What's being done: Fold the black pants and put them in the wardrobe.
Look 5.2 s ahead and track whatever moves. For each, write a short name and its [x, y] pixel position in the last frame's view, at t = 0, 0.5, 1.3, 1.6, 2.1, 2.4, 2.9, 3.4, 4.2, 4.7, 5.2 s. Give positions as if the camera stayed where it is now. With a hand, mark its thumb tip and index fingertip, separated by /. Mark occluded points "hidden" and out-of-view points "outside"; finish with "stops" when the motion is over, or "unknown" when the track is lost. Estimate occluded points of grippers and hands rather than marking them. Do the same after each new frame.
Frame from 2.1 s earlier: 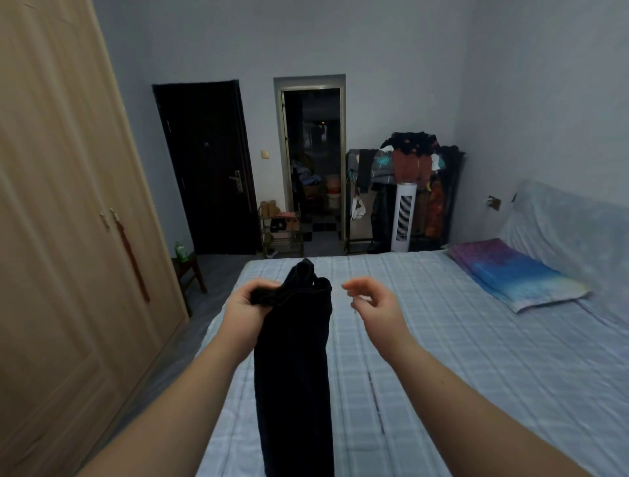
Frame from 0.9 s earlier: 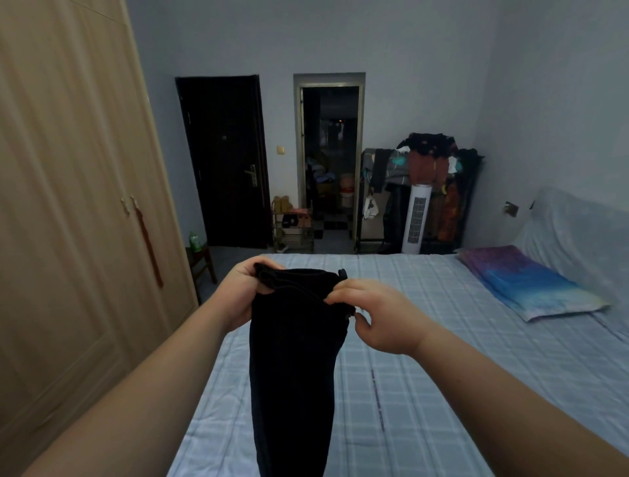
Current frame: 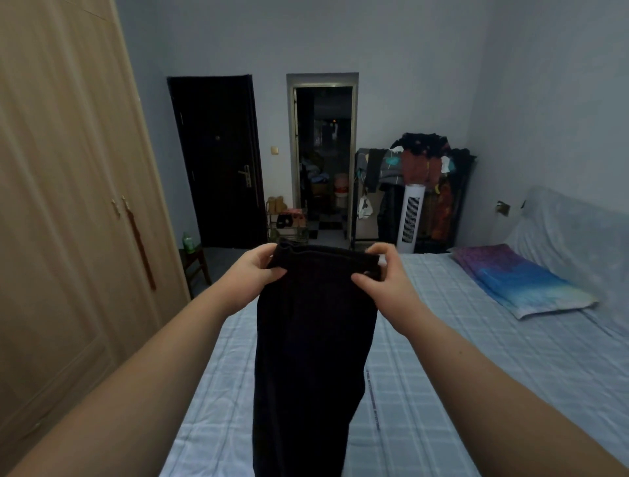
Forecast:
black pants: [312, 356] [337, 314] [379, 208] [365, 222] [324, 229] [323, 242] [331, 205] [331, 221] outside outside [330, 441]
left hand: [286, 271]/[300, 251] [309, 214]/[314, 171] [343, 70]/[347, 41] [320, 73]/[328, 59] [264, 71]/[276, 78] [286, 120]/[293, 119] [304, 110]/[306, 102] [298, 175]/[301, 167] outside outside [298, 396]/[300, 386]
right hand: [352, 275]/[361, 254] [379, 198]/[374, 193] [436, 82]/[434, 68] [418, 70]/[417, 63] [377, 65]/[374, 63] [363, 117]/[361, 115] [362, 111]/[364, 103] [358, 180]/[362, 168] outside outside [355, 401]/[355, 383]

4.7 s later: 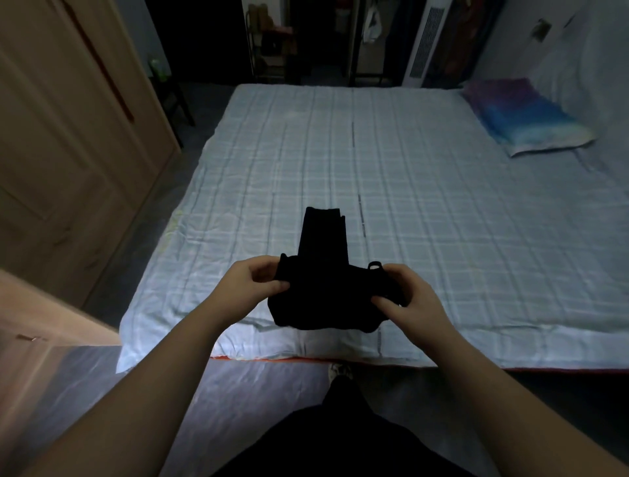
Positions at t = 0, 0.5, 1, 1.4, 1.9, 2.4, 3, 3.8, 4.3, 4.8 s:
black pants: [327, 280] [329, 223] [326, 245] [326, 241] [325, 244] [328, 249] [326, 253] [326, 254] [327, 246] [331, 211]
left hand: [284, 285]/[292, 263] [300, 193]/[302, 186] [307, 207]/[306, 207] [307, 207]/[305, 204] [321, 219]/[318, 209] [324, 229]/[321, 215] [317, 295]/[315, 280] [290, 312]/[306, 293] [304, 286]/[313, 272] [308, 214]/[311, 209]
right hand: [375, 300]/[376, 274] [353, 197]/[354, 182] [340, 205]/[342, 204] [342, 207]/[343, 204] [330, 217]/[334, 208] [335, 227]/[338, 214] [331, 297]/[335, 282] [349, 317]/[338, 297] [352, 310]/[343, 287] [356, 222]/[352, 217]

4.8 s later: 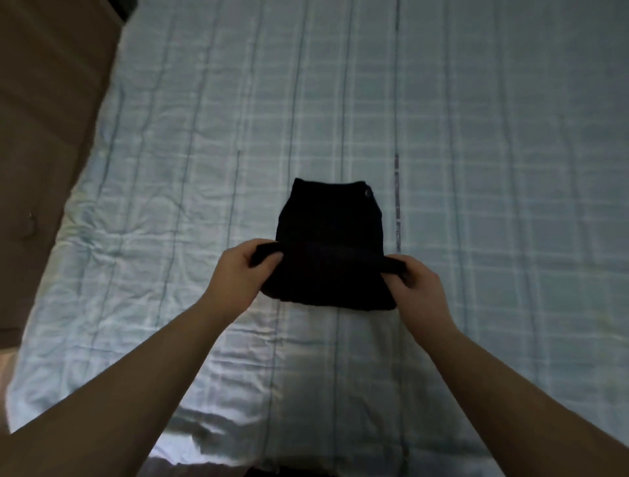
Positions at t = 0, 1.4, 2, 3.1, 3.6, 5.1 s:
black pants: [330, 246] [332, 240] [331, 237] [305, 255] outside hidden
left hand: [279, 253]/[285, 246] [322, 215]/[319, 190] [285, 220]/[269, 202] [252, 238]/[254, 234] outside unknown
right hand: [384, 269]/[378, 259] [343, 209]/[350, 186] [368, 209]/[391, 196] [339, 234]/[341, 223] outside unknown

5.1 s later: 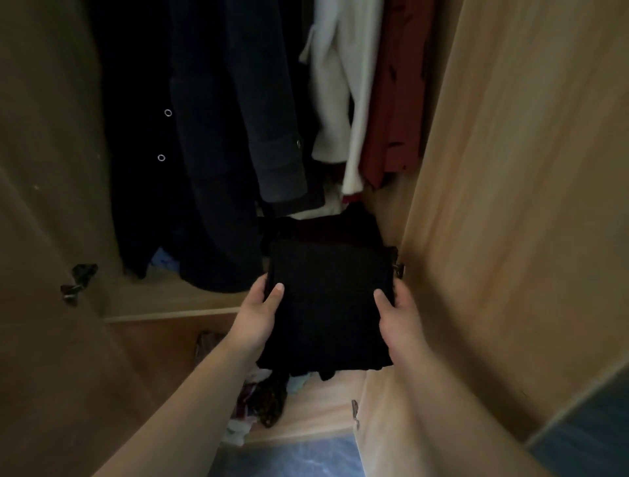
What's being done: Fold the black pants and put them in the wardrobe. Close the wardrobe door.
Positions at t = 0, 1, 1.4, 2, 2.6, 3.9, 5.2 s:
black pants: [329, 305] [334, 245] [333, 251] [336, 252] [340, 244] [340, 244] hidden
wooden wardrobe door: [511, 216] [511, 216] [511, 216] [511, 216] [511, 216] [474, 278] [330, 214]
left hand: [282, 280]/[282, 271] [311, 224]/[308, 207] [335, 226]/[325, 209] [333, 226]/[327, 211] [333, 276]/[329, 248] [366, 399]/[359, 349] [207, 316]/[193, 284]
right hand: [378, 287]/[384, 271] [359, 223]/[352, 207] [341, 220]/[347, 209] [343, 219]/[348, 208] [357, 286]/[367, 261] [448, 463]/[490, 406] [254, 302]/[258, 254]

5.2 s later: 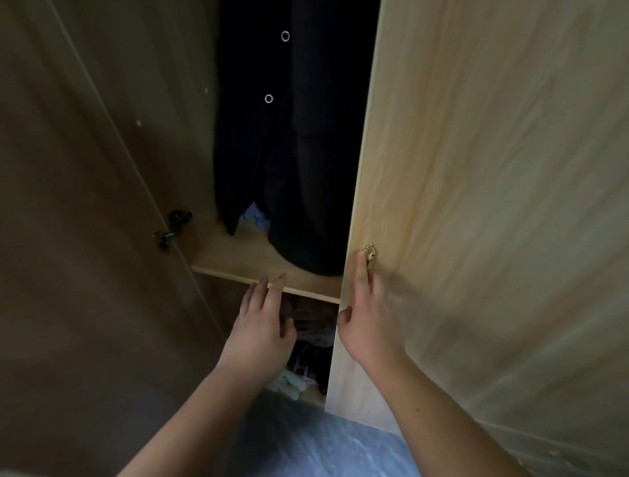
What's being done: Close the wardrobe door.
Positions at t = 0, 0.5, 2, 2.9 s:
wooden wardrobe door: [496, 221] [419, 276] stops
wooden wardrobe door: [79, 266] [79, 266] [140, 247] [246, 168]
left hand: [288, 315]/[279, 270] [187, 377]/[174, 319] [205, 455]/[160, 385] [324, 322]/[334, 270]
right hand: [345, 310]/[366, 251] [252, 374]/[251, 309] [246, 474]/[254, 396] [349, 312]/[367, 263]

